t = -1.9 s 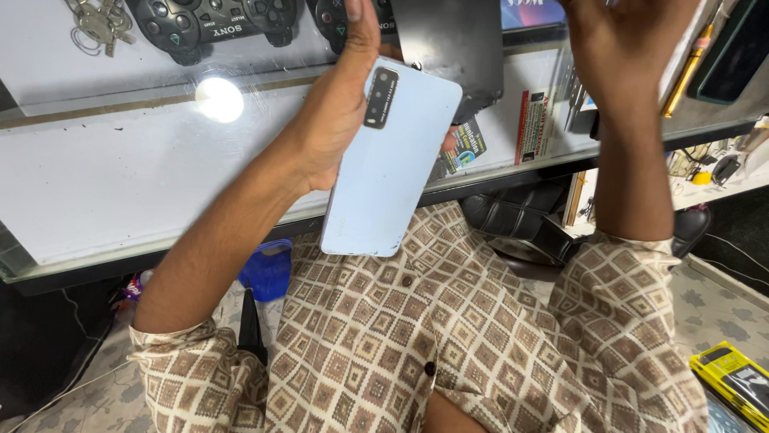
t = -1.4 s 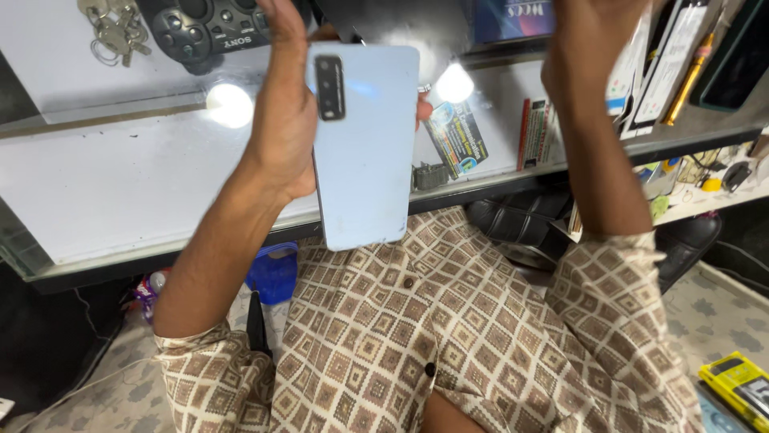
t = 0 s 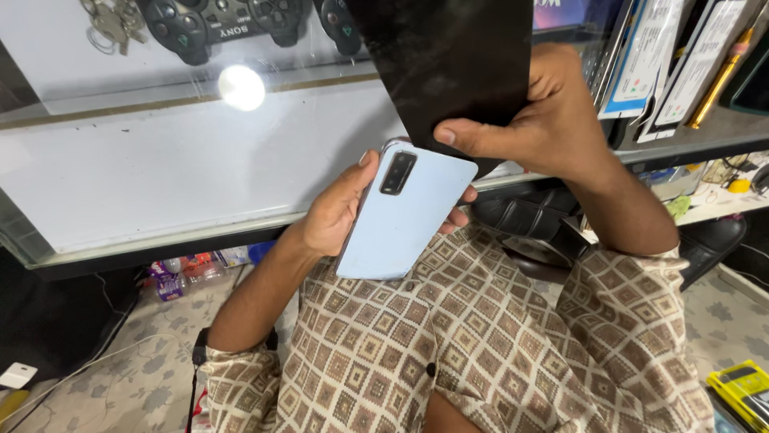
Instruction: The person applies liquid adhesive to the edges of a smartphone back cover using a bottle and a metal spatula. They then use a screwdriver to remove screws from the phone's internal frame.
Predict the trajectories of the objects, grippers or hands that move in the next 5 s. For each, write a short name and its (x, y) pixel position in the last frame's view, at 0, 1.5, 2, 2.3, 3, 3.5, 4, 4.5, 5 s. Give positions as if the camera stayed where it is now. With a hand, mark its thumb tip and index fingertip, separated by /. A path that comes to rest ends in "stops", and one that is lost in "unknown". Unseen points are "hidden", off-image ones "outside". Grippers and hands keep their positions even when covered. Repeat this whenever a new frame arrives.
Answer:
smartphone body: (404, 210) (419, 214) (425, 218) (428, 219) (432, 215) stops
light blue phone back cover: (404, 210) (419, 214) (425, 218) (428, 219) (432, 215) stops
thin black prying sheet: (451, 60) (410, 84) (415, 94) (422, 94) (410, 68) (419, 61) (455, 58) (491, 58) (431, 76)
left hand: (373, 145)/(460, 168) (411, 154)/(475, 187) (423, 166)/(485, 198) (426, 164)/(486, 205) (433, 169)/(483, 183) (446, 171)/(492, 199) (445, 167)/(487, 174) (444, 167)/(486, 174) (453, 170)/(492, 210)
right hand: (445, 132)/(457, 120) (470, 146)/(469, 128) (482, 160)/(466, 130) (488, 160)/(476, 130) (470, 133)/(432, 25) (460, 125)/(454, 73) (497, 123)/(495, 99) (503, 120)/(510, 102) (485, 140)/(484, 114)

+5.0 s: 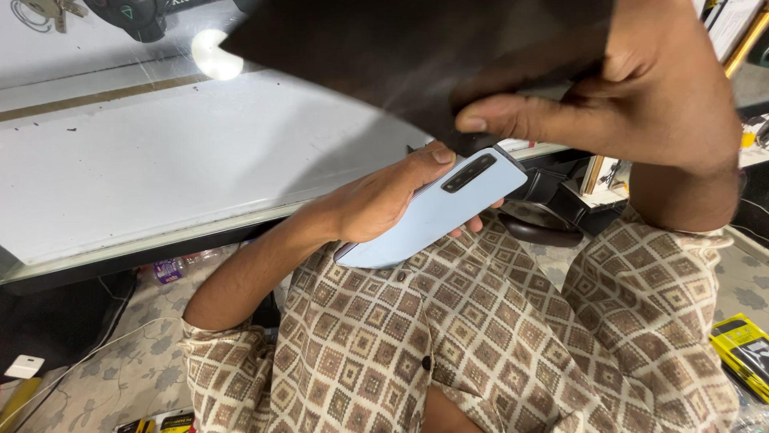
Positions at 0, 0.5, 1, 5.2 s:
smartphone body: (434, 208) (430, 212) (487, 187) (402, 113)
light blue phone back cover: (434, 208) (430, 212) (506, 191) (402, 113)
thin black prying sheet: (421, 51) (359, 89) (398, 244) (159, 105)
left hand: (450, 155)/(495, 195) (436, 170)/(491, 184) (433, 171)/(487, 171) (299, 102)/(402, 52)
right hand: (486, 123)/(485, 92) (482, 157)/(470, 124) (486, 173)/(463, 137) unknown

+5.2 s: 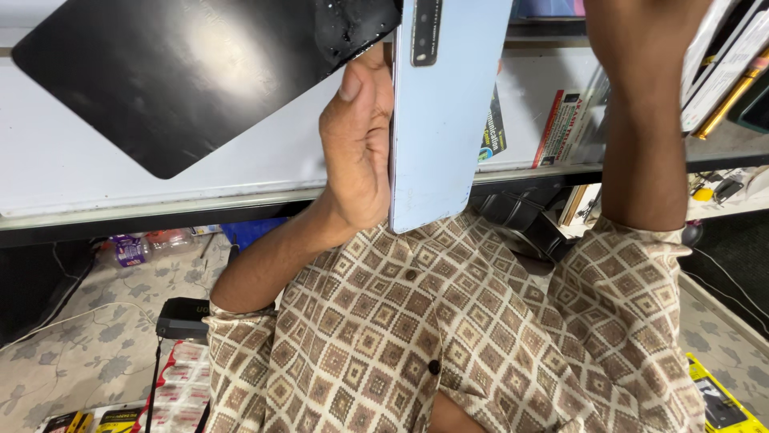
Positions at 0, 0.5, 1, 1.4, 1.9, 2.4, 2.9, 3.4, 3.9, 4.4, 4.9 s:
smartphone body: (445, 106) (431, 100) (444, 108) (440, 120) (436, 141) (433, 130) (437, 96) (433, 82) (434, 80) (437, 98) (438, 56)
light blue phone back cover: (445, 106) (431, 100) (444, 108) (440, 120) (436, 141) (433, 130) (437, 96) (433, 82) (434, 80) (437, 98) (438, 56)
thin black prying sheet: (204, 63) (200, 50) (243, 77) (248, 100) (236, 105) (194, 70) (191, 54) (195, 47) (191, 50) (212, 70) (188, 39)
left hand: (350, 80)/(448, 49) (329, 81)/(435, 38) (409, 141)/(409, 56) (437, 158)/(386, 69) (332, 142)/(324, 79) (323, 72)/(326, 57) (345, 38)/(344, 16) (347, 31)/(349, 14) (348, 49)/(351, 33) (358, 71)/(359, 62) (356, 40)/(359, 23)

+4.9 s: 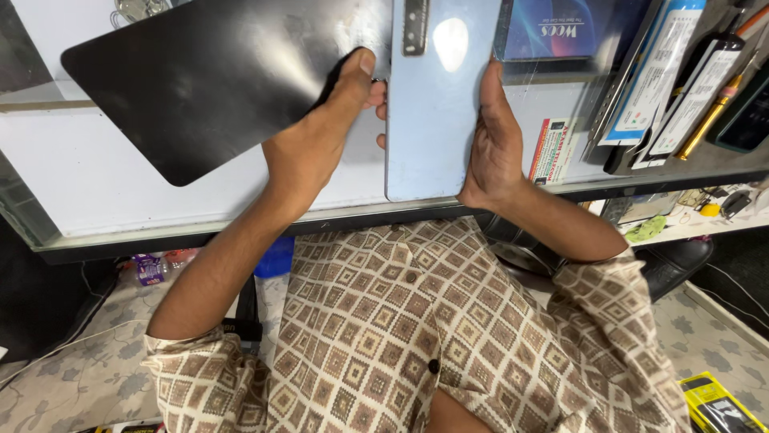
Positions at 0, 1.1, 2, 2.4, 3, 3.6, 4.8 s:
smartphone body: (439, 88) (433, 71) (443, 65) (440, 67) (436, 64) (442, 66) (451, 69)
light blue phone back cover: (439, 88) (434, 71) (444, 65) (440, 67) (438, 65) (444, 69) (469, 81)
thin black prying sheet: (226, 78) (221, 64) (276, 126) (276, 142) (195, 97) (196, 165) (196, 165)
left hand: (367, 76)/(369, 61) (365, 53)/(365, 46) (374, 162)/(379, 146) (374, 162)/(375, 147) (305, 135)/(299, 146) (293, 155)/(318, 152) (478, 158)/(424, 89)
right hand: (499, 69)/(402, 65) (503, 44)/(398, 44) (525, 26)/(421, 13) (522, 27)/(418, 21) (514, 43)/(399, 45) (522, 46)/(399, 43) (519, 78)/(443, 53)

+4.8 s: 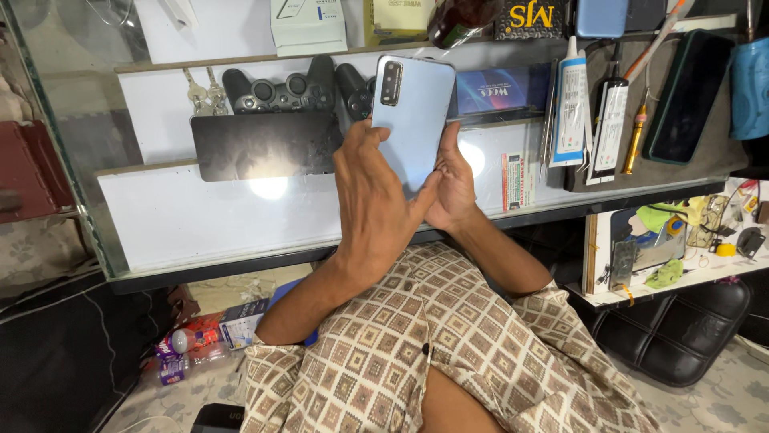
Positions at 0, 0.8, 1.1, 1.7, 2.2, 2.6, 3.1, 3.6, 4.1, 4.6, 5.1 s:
smartphone body: (411, 127) (423, 142) (418, 136) (395, 131) (394, 131) (409, 143) (390, 131) (390, 126) (385, 129) (391, 136) (393, 138)
light blue phone back cover: (411, 123) (314, 121) (311, 122) (290, 71) (286, 65) stops
left hand: (433, 178)/(380, 127) (276, 142)/(322, 98) (318, 143)/(313, 107) (285, 53)/(266, 48) (275, 61)/(244, 28) (293, 173)/(253, 121) (374, 173)/(348, 77) (368, 117)/(358, 80) (365, 125)/(337, 81) (365, 142)/(315, 79) (368, 159)/(319, 93)
right hand: (459, 127)/(404, 119) (487, 123)/(415, 108) (473, 119)/(412, 103) (431, 134)/(405, 88) (429, 162)/(409, 96) (437, 158)/(420, 103) (425, 141)/(392, 90) (420, 142)/(402, 77) (409, 185)/(425, 83) (416, 185)/(431, 83) (419, 187)/(425, 87)

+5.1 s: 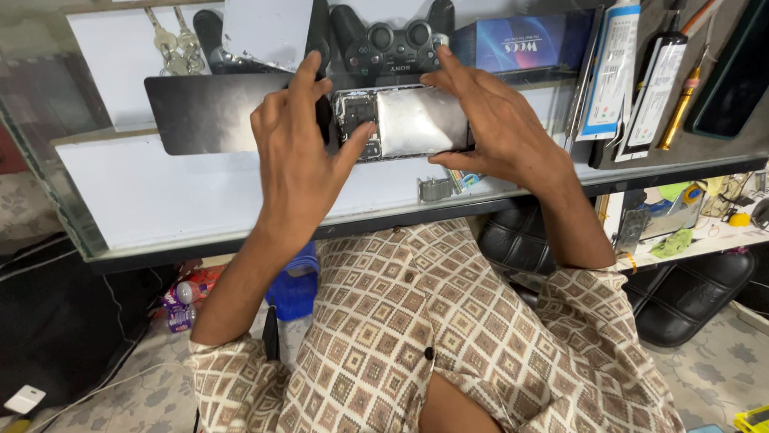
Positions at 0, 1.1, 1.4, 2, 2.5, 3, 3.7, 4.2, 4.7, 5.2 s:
smartphone body: (404, 123) (430, 116) stops
gold screwdriver: (680, 109) (680, 109) (689, 89) (515, 127) (511, 138) (669, 117) (683, 132) (670, 177) (646, 137) (545, 154)
left hand: (374, 135)/(313, 56) (391, 168)/(382, 79) (392, 170)/(383, 80) (402, 189)/(377, 72) (465, 153)/(471, 123) (603, 105)/(636, 91) (623, 120)/(640, 111) (617, 173)/(643, 154) (587, 151)/(602, 138) (491, 160)/(497, 156)
right hand: (431, 166)/(446, 50) (524, 152)/(538, 136) (685, 120)/(695, 107) (531, 137)/(536, 124) (481, 151)/(525, 117) (643, 112)/(750, 97) (656, 130)/(751, 101) (644, 171)/(671, 175) (611, 157)/(657, 115) (509, 155)/(559, 143)

